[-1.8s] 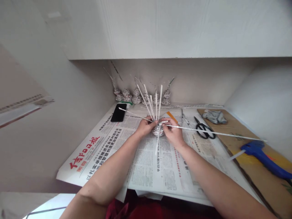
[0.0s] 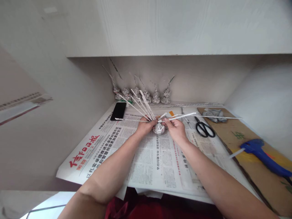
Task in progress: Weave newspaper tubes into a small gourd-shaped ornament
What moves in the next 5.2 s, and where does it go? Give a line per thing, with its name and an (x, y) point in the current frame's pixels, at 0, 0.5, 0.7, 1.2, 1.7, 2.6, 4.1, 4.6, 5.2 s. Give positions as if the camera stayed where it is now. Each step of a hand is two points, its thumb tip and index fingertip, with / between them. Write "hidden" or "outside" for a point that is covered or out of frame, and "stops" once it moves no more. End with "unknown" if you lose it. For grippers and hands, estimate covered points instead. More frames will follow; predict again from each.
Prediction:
left hand: (159, 121)/(158, 120) (158, 122)/(159, 120) (158, 124)/(160, 121) (160, 125)/(162, 123) (161, 124)/(161, 122) (162, 125)/(160, 124) (160, 122)/(158, 120) (161, 123)/(159, 121) (163, 129)/(161, 123)
right hand: (164, 118)/(163, 120) (161, 124)/(156, 123) (164, 120)/(160, 120) (160, 124)/(156, 123) (164, 123)/(163, 121) (162, 124)/(162, 126) (163, 124)/(161, 122) stops

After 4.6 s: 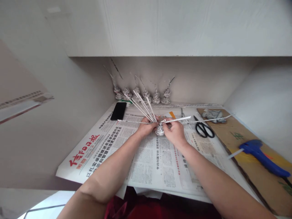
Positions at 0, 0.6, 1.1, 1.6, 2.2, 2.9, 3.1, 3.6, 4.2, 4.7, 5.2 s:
left hand: (161, 123)/(159, 121) (163, 129)/(161, 123) (164, 131)/(163, 126) (163, 132)/(164, 128) (164, 131)/(163, 126) (164, 130)/(163, 125) (164, 128)/(162, 124) (162, 127)/(160, 120) (161, 125)/(159, 121) (161, 122)/(159, 122) (161, 130)/(160, 125)
right hand: (164, 123)/(162, 121) (165, 123)/(163, 122) (164, 122)/(165, 124) (163, 123)/(167, 125) (163, 121)/(164, 123) (164, 121)/(163, 122) (163, 121)/(162, 123) (162, 124)/(160, 122) stops

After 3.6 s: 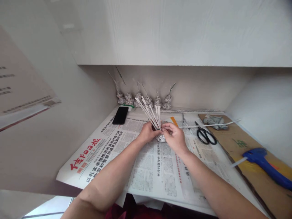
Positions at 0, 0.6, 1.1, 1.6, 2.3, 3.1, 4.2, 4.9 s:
left hand: (163, 132)/(161, 125) (162, 130)/(161, 126) (162, 128)/(160, 127) (162, 135)/(161, 131) (163, 131)/(161, 129) (163, 133)/(160, 130) stops
right hand: (163, 129)/(162, 127) (165, 133)/(161, 126) (165, 132)/(161, 126) (166, 133)/(161, 127) (167, 127)/(164, 125) (167, 129)/(164, 130) (166, 134)/(163, 133) (167, 133)/(163, 131)

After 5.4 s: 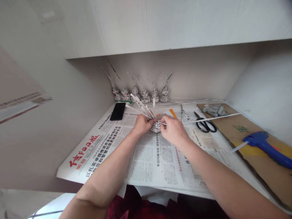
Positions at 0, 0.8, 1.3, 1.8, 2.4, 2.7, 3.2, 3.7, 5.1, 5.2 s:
blue hot glue gun: (262, 143) (262, 143) (262, 143) (262, 143) (262, 143) (262, 143) (262, 143) (262, 143) (255, 145) (255, 145)
right hand: (162, 123)/(161, 123) (163, 123)/(162, 121) (161, 120)/(161, 118) (164, 120)/(162, 120) (163, 119)/(160, 118) (162, 121)/(160, 120) (164, 120)/(161, 120) (172, 115)/(173, 117) unknown

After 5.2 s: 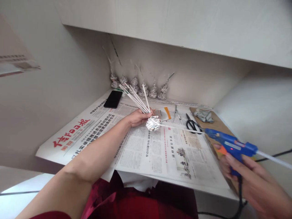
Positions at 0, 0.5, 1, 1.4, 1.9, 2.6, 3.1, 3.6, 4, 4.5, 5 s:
half-woven newspaper gourd with spokes: (153, 123) (154, 125) (154, 125) (154, 126) (153, 127) (152, 128) (152, 126) (146, 107) (150, 114) (152, 122) (152, 122)
blue hot glue gun: (233, 147) (182, 133) (181, 132) (178, 133) (177, 133) (173, 138) (200, 141) (255, 158) (236, 151) (232, 142) (232, 142)
left hand: (152, 115)/(152, 115) (154, 117)/(153, 117) (154, 117)/(154, 117) (155, 118)/(154, 118) (155, 118)/(154, 119) (155, 121)/(154, 120) (153, 118)/(152, 118) (143, 102)/(141, 102) (149, 108)/(146, 107) (153, 115)/(151, 115) (152, 115)/(151, 115)
right hand: (219, 157)/(216, 157) (179, 143)/(175, 138) (178, 141)/(175, 138) (176, 142)/(173, 140) (176, 143)/(172, 137) (174, 146)/(174, 145) (199, 148)/(198, 143) (251, 164)/(256, 165) (240, 158)/(245, 156) (184, 115)/(187, 116) (158, 101)/(157, 101)

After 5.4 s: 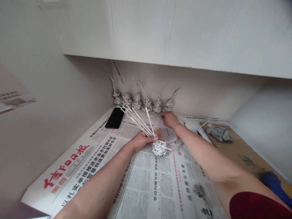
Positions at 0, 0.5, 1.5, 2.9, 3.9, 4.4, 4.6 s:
half-woven newspaper gourd with spokes: (159, 148) (159, 148) (159, 148) (156, 140) stops
long rolled newspaper tube: hidden hidden (189, 115) (231, 152) (227, 149) stops
left hand: (158, 139)/(157, 139) (158, 139)/(157, 139) (158, 139)/(157, 139) (156, 133)/(154, 133) (155, 132)/(153, 131) (157, 134)/(154, 134) (156, 134)/(154, 133)
right hand: (163, 118)/(162, 118) (162, 116)/(161, 115) (165, 111)/(162, 110) (184, 140)/(176, 137) (184, 139)/(177, 137) (177, 140)/(175, 139) (177, 139)/(175, 139)

